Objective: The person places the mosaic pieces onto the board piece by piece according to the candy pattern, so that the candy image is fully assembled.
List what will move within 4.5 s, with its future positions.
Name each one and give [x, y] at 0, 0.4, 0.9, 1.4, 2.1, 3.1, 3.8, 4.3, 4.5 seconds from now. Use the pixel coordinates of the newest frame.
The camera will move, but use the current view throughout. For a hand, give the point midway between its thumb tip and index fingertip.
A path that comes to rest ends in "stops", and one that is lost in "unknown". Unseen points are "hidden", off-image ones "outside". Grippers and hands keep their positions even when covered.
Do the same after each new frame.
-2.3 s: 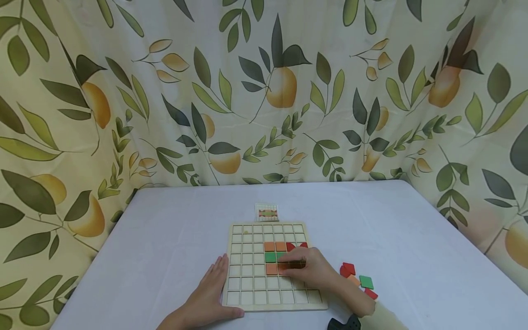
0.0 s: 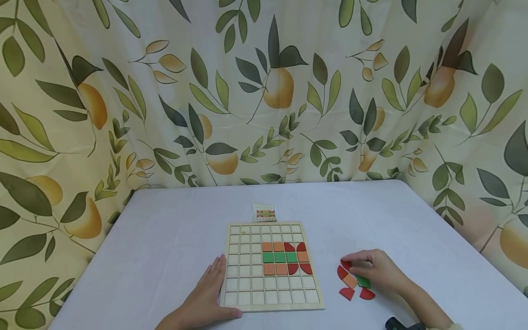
red quarter-circle tile: [346, 264] [346, 263] [346, 263] [345, 263] [333, 257] [289, 248] [270, 247] [262, 247] [258, 248]
right hand: [352, 265] [352, 263] [350, 261] [349, 263] [340, 256] [297, 246] [278, 247] [269, 246] [266, 246]

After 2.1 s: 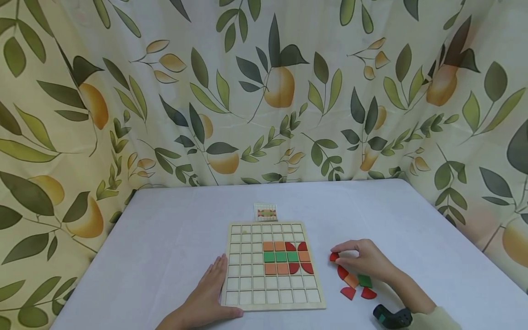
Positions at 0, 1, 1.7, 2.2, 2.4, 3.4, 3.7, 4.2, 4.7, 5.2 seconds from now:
red quarter-circle tile: [334, 257] [291, 248] [271, 247] [263, 247] [259, 248] stops
right hand: [341, 255] [298, 246] [279, 246] [270, 246] [267, 246] stops

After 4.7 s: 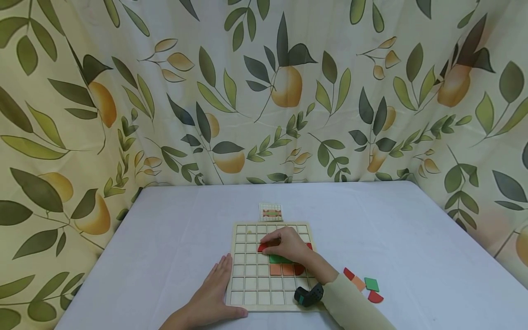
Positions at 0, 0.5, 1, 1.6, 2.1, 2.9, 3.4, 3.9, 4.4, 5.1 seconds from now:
right hand: [270, 247] [271, 248] [280, 255] [304, 259] [324, 262] [352, 267] [365, 271] [373, 278] stops

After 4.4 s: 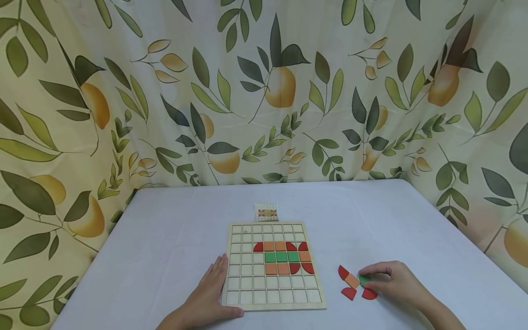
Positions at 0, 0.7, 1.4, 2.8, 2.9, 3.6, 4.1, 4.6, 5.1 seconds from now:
green square tile: [365, 280] [364, 278] [364, 278] [338, 266] [336, 265] [313, 260] [297, 256] [281, 256] [271, 257]
right hand: [369, 279] [369, 275] [371, 275] [345, 265] [342, 265] [320, 259] [306, 255] [291, 253] [280, 256]

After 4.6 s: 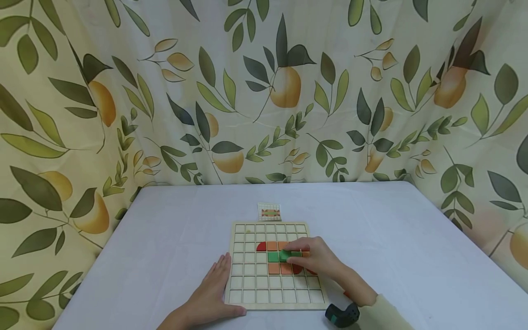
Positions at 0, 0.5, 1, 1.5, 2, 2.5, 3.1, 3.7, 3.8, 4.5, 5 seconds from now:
green square tile: [285, 256] [274, 256] [265, 257] stops
right hand: [294, 254] [283, 255] [273, 256] [270, 256] [270, 257] [269, 257] [268, 257] [269, 256] [270, 256] [288, 262] [309, 263]

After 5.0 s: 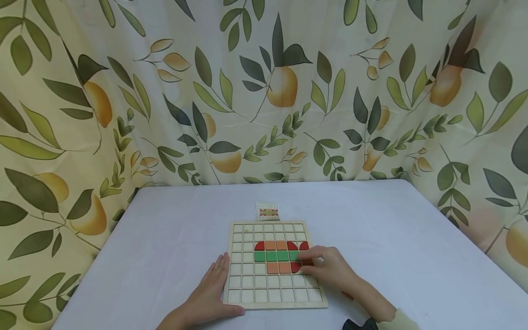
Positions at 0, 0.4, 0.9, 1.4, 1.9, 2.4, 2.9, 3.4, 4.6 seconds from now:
red quarter-circle tile: [344, 271] [344, 271] [344, 271] [344, 270] [344, 269] [341, 266] [336, 265] [324, 262] [295, 263]
right hand: [307, 262] [328, 264] [342, 267] [349, 270] [349, 270] [347, 268] [341, 266] [329, 263] [300, 263]

